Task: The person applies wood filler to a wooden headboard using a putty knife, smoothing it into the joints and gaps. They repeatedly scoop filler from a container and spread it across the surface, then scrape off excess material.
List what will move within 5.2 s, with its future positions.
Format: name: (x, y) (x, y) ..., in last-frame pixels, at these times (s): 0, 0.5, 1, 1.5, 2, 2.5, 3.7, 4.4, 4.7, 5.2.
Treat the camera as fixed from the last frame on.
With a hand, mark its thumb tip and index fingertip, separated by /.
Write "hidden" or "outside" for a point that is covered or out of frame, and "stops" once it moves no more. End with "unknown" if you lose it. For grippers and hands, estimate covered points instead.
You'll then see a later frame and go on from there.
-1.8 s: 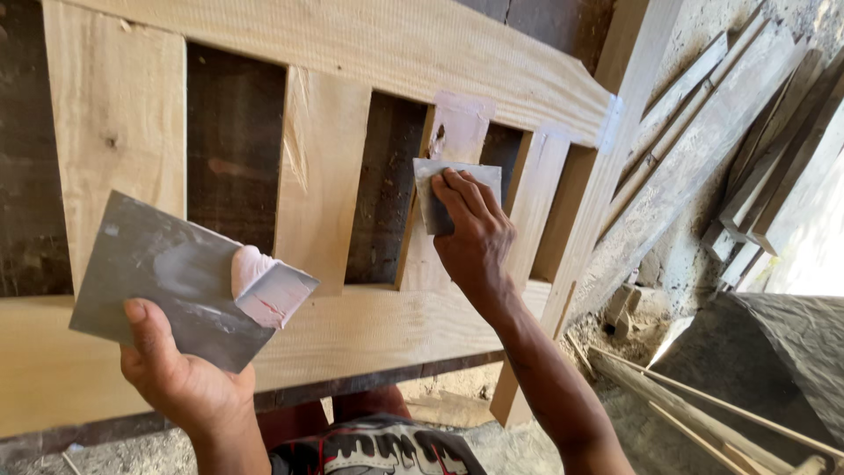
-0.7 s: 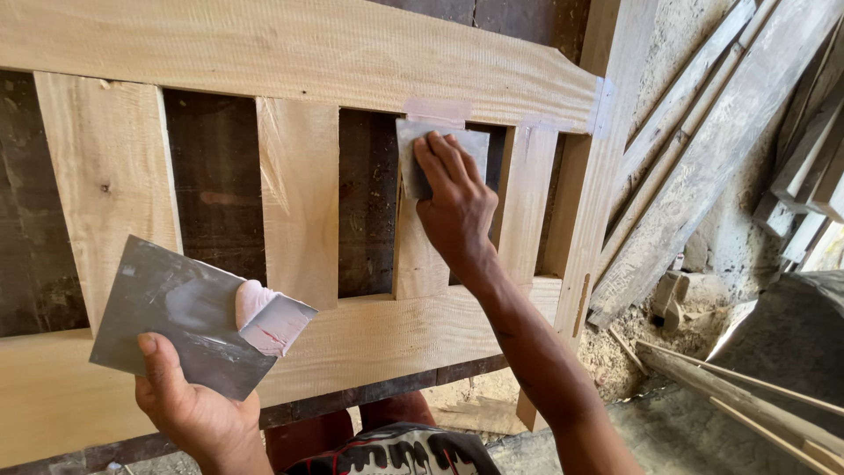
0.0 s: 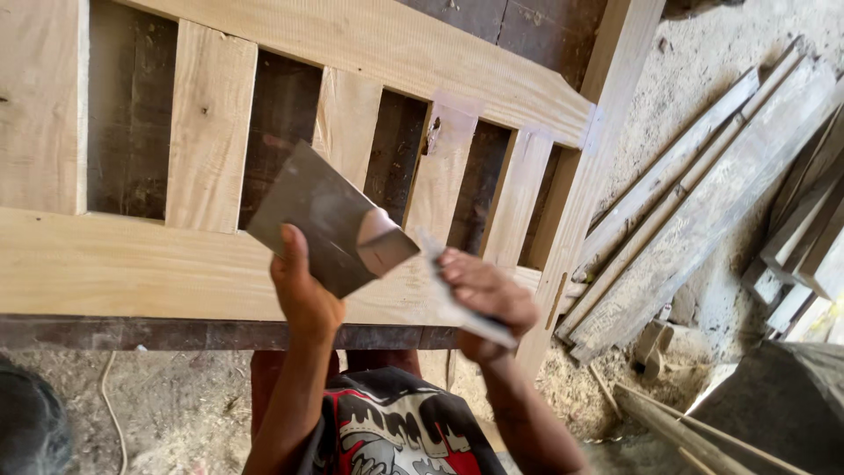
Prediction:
large metal plate with pink filler: (330, 222) (348, 234) (379, 229) (368, 173) (307, 261) (310, 284) (376, 268) (270, 303) (273, 315) (281, 313)
small metal putty scraper: (464, 297) (521, 235) (470, 276) (514, 192) (460, 141) (453, 137) (491, 268) (464, 130) (458, 129) (468, 136)
left hand: (284, 234)/(310, 215) (318, 253)/(344, 267) (360, 250)/(388, 260) (338, 193)/(345, 162) (280, 288)/(281, 256) (285, 307)/(282, 281) (360, 292)/(387, 289) (253, 333)/(281, 324) (254, 341)/(265, 317) (256, 336)/(270, 316)
right hand: (486, 326)/(474, 306) (505, 224)/(497, 227) (449, 289)/(448, 280) (520, 187)/(496, 187) (449, 160)/(444, 157) (451, 155)/(439, 154) (467, 283)/(464, 274) (450, 149)/(446, 144) (455, 145)/(444, 144) (463, 155)/(451, 152)

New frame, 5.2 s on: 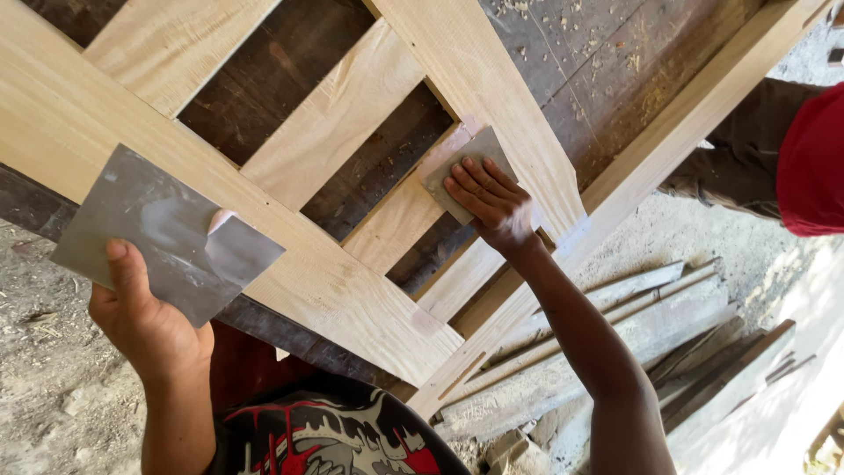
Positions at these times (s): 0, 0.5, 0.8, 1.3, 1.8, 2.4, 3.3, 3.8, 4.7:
large metal plate with pink filler: (164, 237) (150, 243) (106, 236) (54, 218) (89, 221) (180, 227) (144, 164) (100, 217) (94, 221)
small metal putty scraper: (471, 174) (488, 162) (485, 150) (456, 190) (422, 223) (269, 330) (422, 242) (464, 122) (449, 141)
left hand: (111, 247)/(147, 234) (83, 247)/(130, 225) (39, 230)/(85, 220) outside/(36, 204) (32, 202)/(73, 196) (98, 215)/(179, 212) (67, 158)/(153, 181) (30, 219)/(102, 205) (33, 225)/(106, 220)
right hand: (456, 190)/(448, 179) (516, 168)/(504, 155) (488, 165)/(484, 132) (443, 216)/(452, 171) (423, 236)/(417, 203) (271, 334)/(264, 323) (450, 263)/(415, 236) (492, 131)/(491, 126) (464, 150)/(476, 139)

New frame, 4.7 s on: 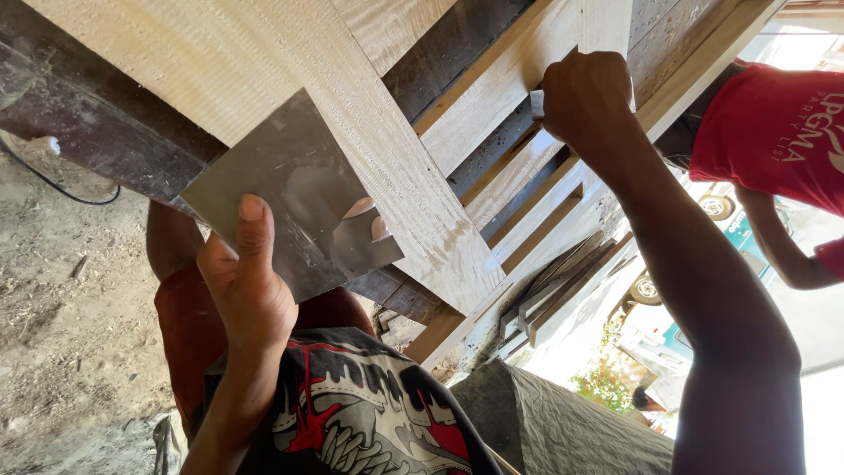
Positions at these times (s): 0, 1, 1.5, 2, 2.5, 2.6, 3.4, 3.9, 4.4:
large metal plate with pink filler: (290, 201) (309, 208) (324, 215) (329, 214) (315, 213) (315, 211) (334, 206) (319, 205) (314, 207)
small metal putty scraper: (541, 103) (540, 133) (556, 134) (571, 138) (535, 139) (542, 134) (553, 125) (552, 146) (550, 135)
left hand: (245, 212)/(282, 194) (270, 216)/(300, 205) (288, 230)/(307, 205) (290, 222)/(312, 202) (278, 226)/(302, 208) (277, 225)/(305, 209) (299, 220)/(326, 219) (286, 217)/(314, 210) (279, 223)/(310, 215)
right hand: (555, 115)/(573, 107) (570, 127)/(536, 128) (561, 156)/(535, 145) (559, 156)/(552, 149) (565, 132)/(530, 131) (568, 137)/(533, 132) (555, 144)/(531, 136) (565, 171)/(537, 159) (546, 152)/(532, 145)

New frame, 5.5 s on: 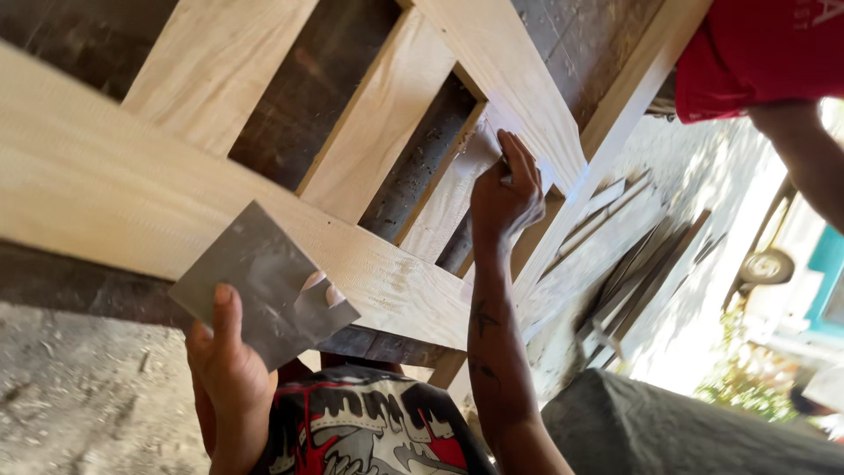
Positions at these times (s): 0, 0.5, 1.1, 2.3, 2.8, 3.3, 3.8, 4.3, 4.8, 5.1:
large metal plate with pink filler: (264, 285) (228, 291) (228, 285) (398, 308) (413, 248) (216, 262) (199, 294) (185, 315) (180, 320) (179, 327)
small metal putty scraper: (510, 156) (502, 121) (470, 169) (512, 368) (505, 322) (490, 120) (472, 144) (466, 153) (458, 164) (452, 176)
left hand: (220, 294)/(241, 269) (181, 288)/(201, 269) (182, 278)/(201, 263) (341, 340)/(361, 273) (392, 260)/(396, 268) (151, 295)/(182, 253) (138, 317)/(160, 278) (117, 341)/(147, 298) (114, 348)/(145, 303) (109, 358)/(138, 305)
right hand: (510, 159)/(505, 135) (506, 139)/(497, 106) (463, 192)/(459, 154) (509, 347)/(519, 348) (522, 300)/(506, 313) (511, 137)/(495, 112) (451, 171)/(469, 127) (442, 183)/(459, 138) (437, 193)/(454, 148) (431, 203)/(445, 159)

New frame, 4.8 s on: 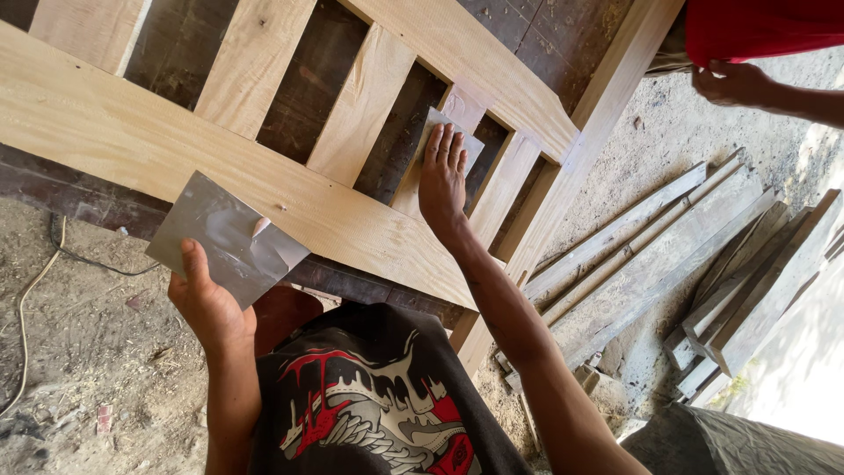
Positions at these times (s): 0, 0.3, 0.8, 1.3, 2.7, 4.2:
large metal plate with pink filler: (226, 240) (224, 243) (278, 239) (323, 253) (268, 251) (242, 253)
small metal putty scraper: (450, 142) (445, 153) (451, 185) (417, 257) (441, 110) (638, 120)
left hand: (185, 245)/(208, 232) (182, 249)/(203, 232) (239, 246)/(249, 220) (273, 269)/(303, 232) (236, 259)/(266, 242) (196, 270)/(225, 231)
right hand: (436, 170)/(442, 128) (431, 179)/(435, 139) (473, 205)/(456, 177) (424, 254)/(404, 252) (455, 103)/(447, 103) (638, 151)/(629, 131)

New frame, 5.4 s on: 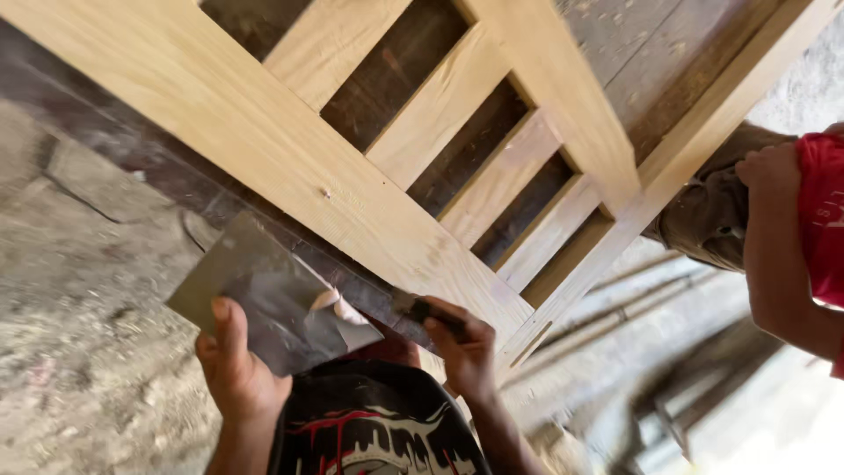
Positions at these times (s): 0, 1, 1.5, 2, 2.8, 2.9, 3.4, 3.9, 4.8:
large metal plate with pink filler: (270, 296) (330, 163) (312, 160) (318, 176) (320, 184) (322, 183) (322, 184) (322, 184) (332, 201)
small metal putty scraper: (427, 313) (424, 182) (541, 151) (533, 127) (545, 122) (545, 126) (545, 127) (553, 135) (528, 208)
left hand: (218, 297)/(244, 259) (315, 161)/(328, 196) (290, 163)/(313, 194) (296, 174)/(314, 191) (297, 183)/(312, 219) (300, 179)/(317, 216) (300, 182)/(319, 207) (300, 176)/(322, 200) (295, 202)/(315, 194)
right hand: (427, 315)/(427, 293) (411, 200)/(412, 187) (548, 146)/(533, 144) (556, 110)/(534, 122) (555, 139)/(532, 135) (552, 141)/(532, 139) (552, 144)/(530, 138) (559, 149)/(540, 143) (540, 215)/(540, 202)

